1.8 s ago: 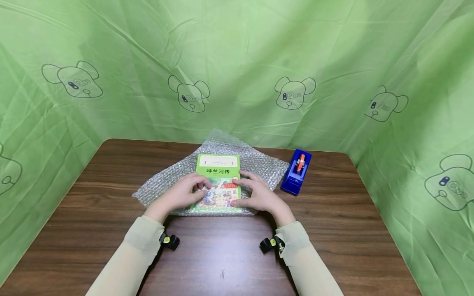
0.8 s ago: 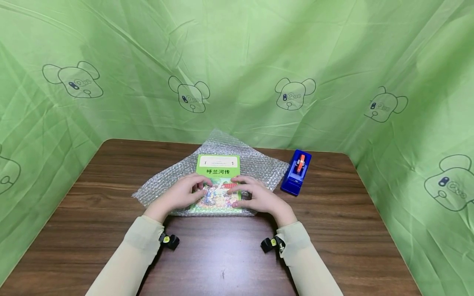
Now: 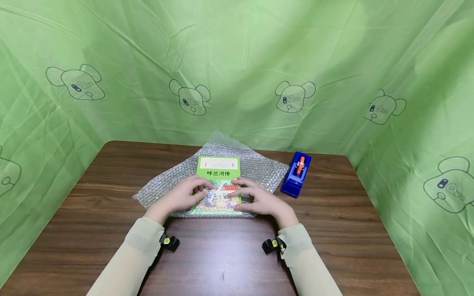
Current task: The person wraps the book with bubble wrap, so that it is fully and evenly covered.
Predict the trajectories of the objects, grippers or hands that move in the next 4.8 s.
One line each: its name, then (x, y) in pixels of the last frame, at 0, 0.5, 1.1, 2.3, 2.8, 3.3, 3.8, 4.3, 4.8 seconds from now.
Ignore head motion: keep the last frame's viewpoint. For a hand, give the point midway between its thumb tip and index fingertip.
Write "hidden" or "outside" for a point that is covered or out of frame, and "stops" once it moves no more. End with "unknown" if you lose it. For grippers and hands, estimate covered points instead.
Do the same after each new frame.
left hand: (208, 193) (206, 189) (199, 153) (205, 146) (210, 148) (213, 155) (211, 165) (212, 170) (211, 174)

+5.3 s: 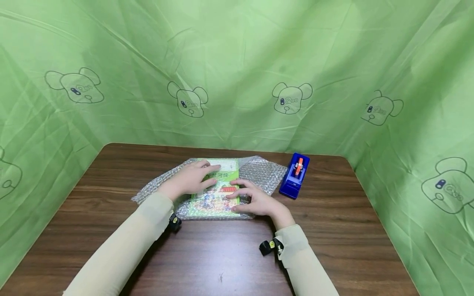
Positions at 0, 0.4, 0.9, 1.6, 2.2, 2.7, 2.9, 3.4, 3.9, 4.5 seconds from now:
left hand: (217, 174) (215, 179) (214, 187) stops
right hand: (229, 206) (229, 207) (229, 207) (229, 206) (229, 207) (229, 207) (229, 206) (228, 206) (237, 201) (266, 194)

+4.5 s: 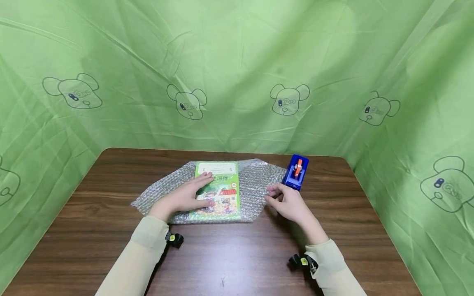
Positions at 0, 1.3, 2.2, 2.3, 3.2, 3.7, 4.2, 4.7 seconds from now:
right hand: (266, 196) (266, 199) (266, 186) (269, 183) (262, 188) (262, 186) (261, 186) (259, 183)

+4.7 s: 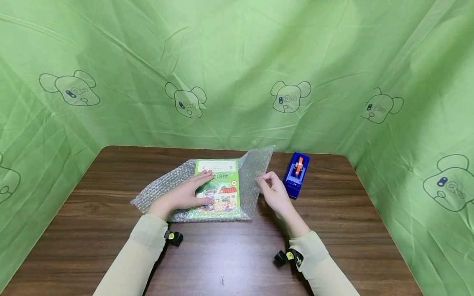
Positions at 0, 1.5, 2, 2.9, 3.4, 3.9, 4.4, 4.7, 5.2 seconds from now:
left hand: (211, 189) (212, 190) (211, 190) (210, 190) (211, 189) (210, 191) (202, 177) (208, 188) (208, 188)
right hand: (258, 181) (223, 183) (222, 185) (227, 181) (221, 187) (219, 189) stops

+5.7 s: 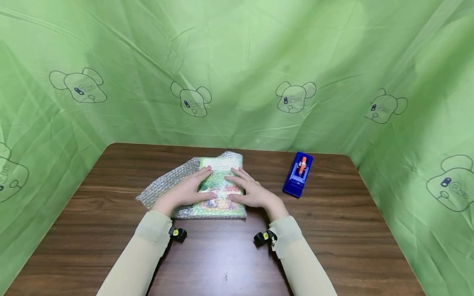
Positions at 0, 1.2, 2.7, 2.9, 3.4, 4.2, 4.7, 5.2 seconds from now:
clear bubble wrap sheet: (207, 187) (209, 187) (205, 187) (206, 187) (206, 188) (209, 188) (213, 187) (219, 187)

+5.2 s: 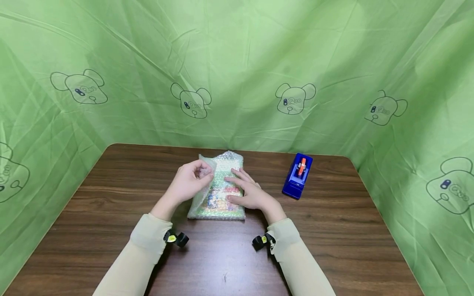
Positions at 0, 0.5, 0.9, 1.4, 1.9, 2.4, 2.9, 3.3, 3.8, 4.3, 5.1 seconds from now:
left hand: (209, 176) (221, 184) (223, 189) (224, 192) (225, 192) (225, 192) (226, 192) (227, 195) (224, 197) (213, 187) (214, 192)

